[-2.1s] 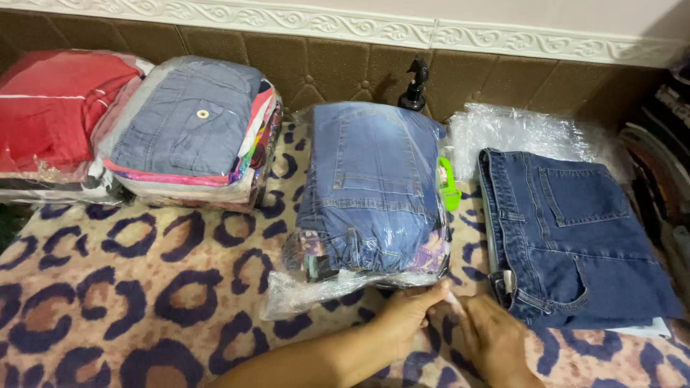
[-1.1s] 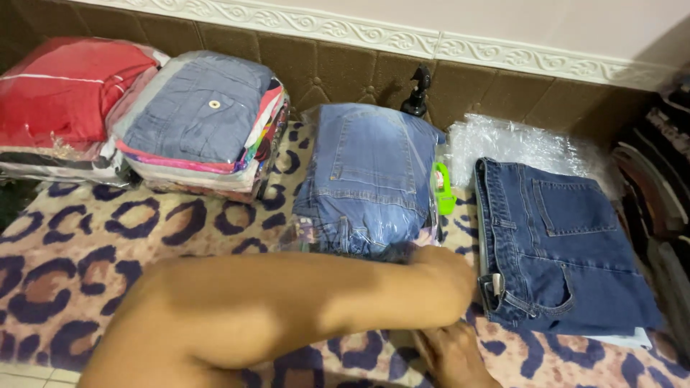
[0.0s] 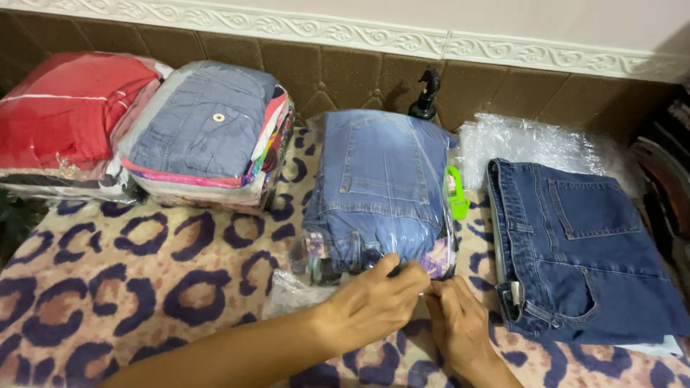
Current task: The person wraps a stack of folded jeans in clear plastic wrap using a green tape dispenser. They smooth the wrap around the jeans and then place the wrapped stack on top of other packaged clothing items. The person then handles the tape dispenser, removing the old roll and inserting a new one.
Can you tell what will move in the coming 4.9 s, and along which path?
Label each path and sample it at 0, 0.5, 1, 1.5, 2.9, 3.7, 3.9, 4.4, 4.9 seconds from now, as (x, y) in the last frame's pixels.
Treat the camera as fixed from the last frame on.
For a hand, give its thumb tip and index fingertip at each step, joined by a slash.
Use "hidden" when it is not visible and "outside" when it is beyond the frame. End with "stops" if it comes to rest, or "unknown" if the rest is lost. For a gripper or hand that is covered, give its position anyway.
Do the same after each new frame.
plastic-wrapped clothes stack topped with light blue jeans: (382, 196) (379, 194) (373, 178) (369, 170) stops
left hand: (408, 298)/(409, 286) (402, 289)/(409, 277) (413, 249)/(406, 242) (397, 240)/(391, 246) (388, 239)/(393, 243) (401, 242)/(390, 244) (400, 242)/(390, 251) (400, 243)/(391, 248) (394, 244)/(393, 251)
right hand: (431, 293)/(432, 291) (422, 292)/(422, 282) (409, 258)/(411, 254) (475, 214)/(474, 202) (467, 217)/(464, 216) (461, 245)/(460, 244) (421, 270)/(420, 270) (409, 261)/(412, 260) (408, 260)/(420, 241)

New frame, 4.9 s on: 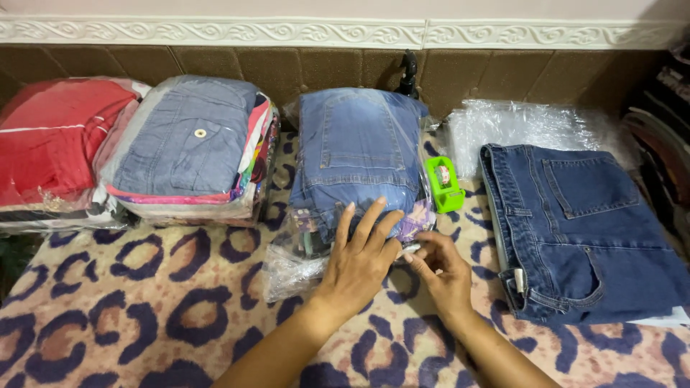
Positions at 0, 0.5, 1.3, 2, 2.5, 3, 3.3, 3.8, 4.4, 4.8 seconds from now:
left hand: (391, 245)/(390, 252) (402, 251)/(398, 241) (395, 248)/(399, 245) (401, 246)/(399, 248) (401, 246)/(398, 249) (393, 239)/(394, 242) (396, 238)/(397, 236) (393, 252)/(392, 236) (319, 267)/(316, 272) (342, 269)/(327, 289)
right hand: (407, 258)/(418, 237) (403, 256)/(406, 249) (412, 264)/(408, 238) (408, 263)/(412, 263) (404, 261)/(404, 252) (405, 252)/(405, 253) (404, 255)/(405, 258) (395, 256)/(399, 255) (396, 252)/(408, 250) (364, 302)/(352, 277)

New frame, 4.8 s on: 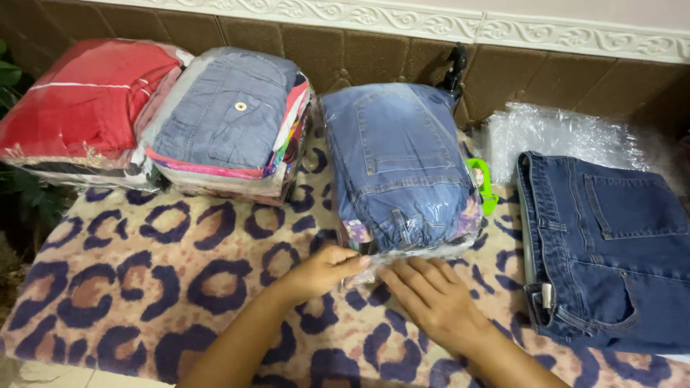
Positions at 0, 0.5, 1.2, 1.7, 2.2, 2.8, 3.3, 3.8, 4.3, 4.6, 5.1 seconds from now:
left hand: (367, 260)/(351, 279) (363, 272)/(362, 268) (370, 297)/(360, 258) (354, 265)/(332, 282) (352, 279)/(359, 283) (353, 278)/(368, 299) (367, 278)/(369, 265) (362, 271)/(355, 264) (382, 270)/(366, 257) (363, 255)/(361, 268) (382, 259)/(375, 267)
right hand: (389, 297)/(382, 270) (378, 271)/(373, 274) (376, 268)/(371, 260) (374, 293)/(383, 290) (363, 281)/(356, 274) (356, 280)/(363, 284) (388, 305)/(368, 285) (393, 270)/(388, 267) (366, 245)/(378, 249) (373, 254)/(373, 248) (387, 256)/(393, 260)

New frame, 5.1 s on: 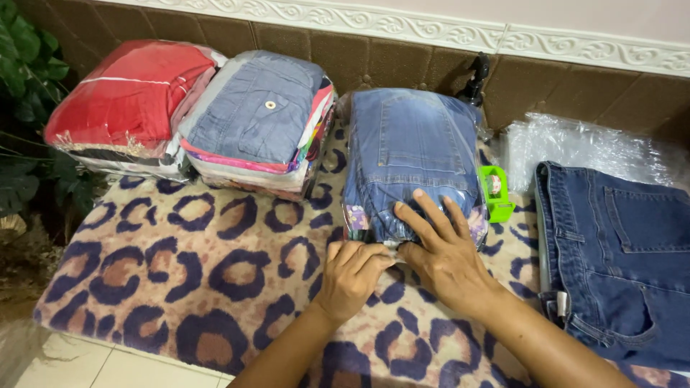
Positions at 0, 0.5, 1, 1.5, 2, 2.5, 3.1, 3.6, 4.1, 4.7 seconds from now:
right hand: (401, 254)/(406, 258) (401, 255)/(403, 257) (400, 256)/(403, 258) (510, 209)/(514, 201) (501, 201)/(502, 201) (507, 199)/(510, 203) (504, 220)/(509, 222) (507, 220)/(511, 225) (452, 284)/(449, 272) (400, 273)/(397, 266)

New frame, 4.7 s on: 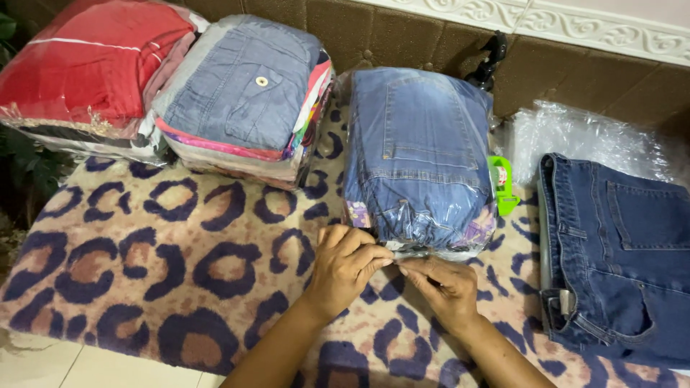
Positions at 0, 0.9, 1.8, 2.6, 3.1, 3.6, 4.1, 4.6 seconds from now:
left hand: (390, 256)/(390, 254) (390, 258)/(389, 259) (395, 257)/(389, 261) (395, 263)/(392, 256) (397, 264)/(386, 259) (400, 264)/(381, 262) (396, 259)/(395, 265) (406, 273)/(394, 256)
right hand: (403, 272)/(401, 265) (401, 264)/(409, 248) (407, 266)/(406, 265) stops

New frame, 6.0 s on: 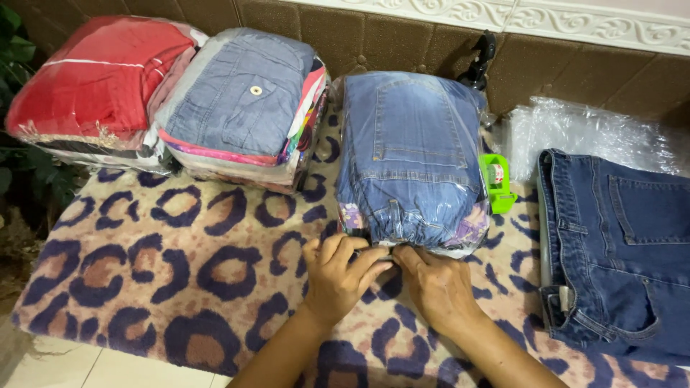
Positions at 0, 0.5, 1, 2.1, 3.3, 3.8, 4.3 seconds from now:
plastic-wrapped clothes stack topped with light blue jeans: (411, 165) (411, 168) (397, 184) (432, 188) (429, 170) (428, 174) (426, 165)
left hand: (392, 261)/(384, 250) (384, 254)/(332, 199) (336, 248)/(306, 196) (352, 178)/(376, 170) (454, 240)/(523, 217) (503, 243)/(529, 259) (510, 261)/(531, 179)
right hand: (404, 258)/(397, 252) (446, 249)/(507, 192) (425, 293)/(449, 243) (408, 299)/(400, 279) (509, 280)/(514, 284) (475, 284)/(485, 302) (461, 256)/(461, 251)

